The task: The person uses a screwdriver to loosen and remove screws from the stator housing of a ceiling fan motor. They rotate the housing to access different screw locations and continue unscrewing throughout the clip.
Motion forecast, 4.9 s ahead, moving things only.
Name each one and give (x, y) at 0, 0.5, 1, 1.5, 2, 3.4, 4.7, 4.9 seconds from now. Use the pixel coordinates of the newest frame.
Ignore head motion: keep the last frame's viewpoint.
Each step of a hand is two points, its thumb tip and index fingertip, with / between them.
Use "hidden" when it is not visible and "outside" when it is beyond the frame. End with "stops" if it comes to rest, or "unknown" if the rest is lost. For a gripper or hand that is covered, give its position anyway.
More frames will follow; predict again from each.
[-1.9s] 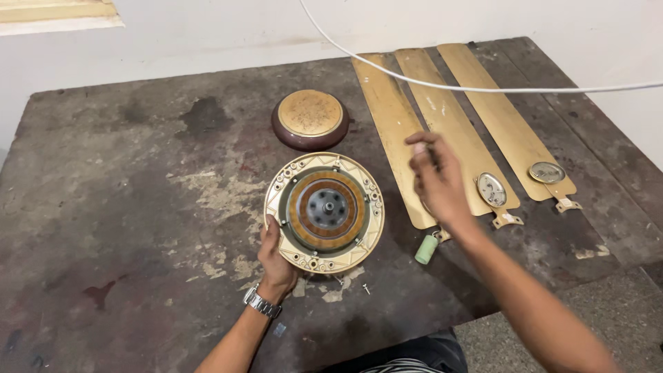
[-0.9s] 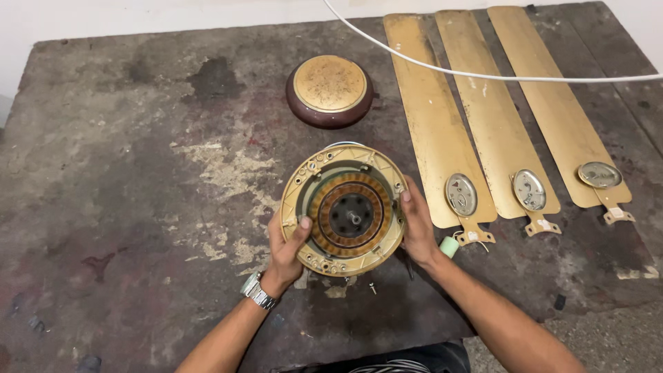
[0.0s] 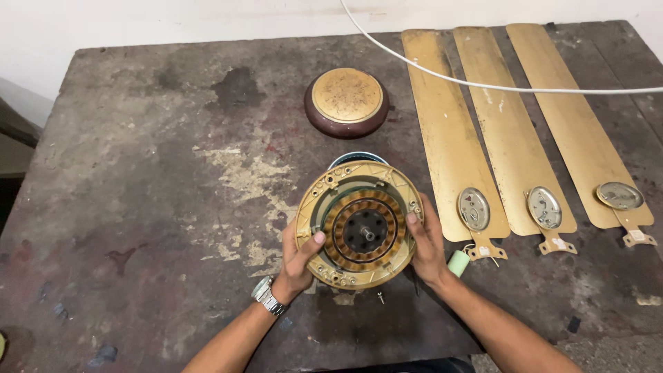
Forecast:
black-handled screwdriver: (414, 280) (418, 283) (417, 280) (416, 277) (416, 274) (417, 253) (426, 278) (427, 282)
right hand: (409, 215)/(398, 197) (409, 218)/(401, 196) (406, 243)/(400, 194) (405, 220)/(402, 191) (414, 231)/(407, 191) (488, 252)/(466, 295) (475, 272)/(454, 289) (501, 305)/(477, 321)

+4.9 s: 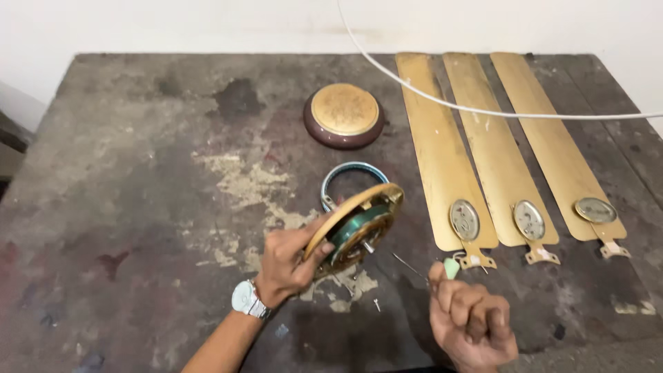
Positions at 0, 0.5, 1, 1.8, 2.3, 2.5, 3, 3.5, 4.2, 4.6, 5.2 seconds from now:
black-handled screwdriver: (427, 280) (419, 276) (465, 287) (384, 309) (371, 301) (369, 302) (372, 302) (367, 300) stops
right hand: (499, 301)/(475, 319) (491, 311)/(464, 328) (476, 276)/(454, 272) (383, 317)/(381, 292) (372, 311)/(372, 287) (371, 314)/(368, 287) (369, 309)/(370, 288) (361, 304)/(367, 287) (360, 305)/(365, 291) (359, 304)/(364, 289) (358, 302)/(358, 285)

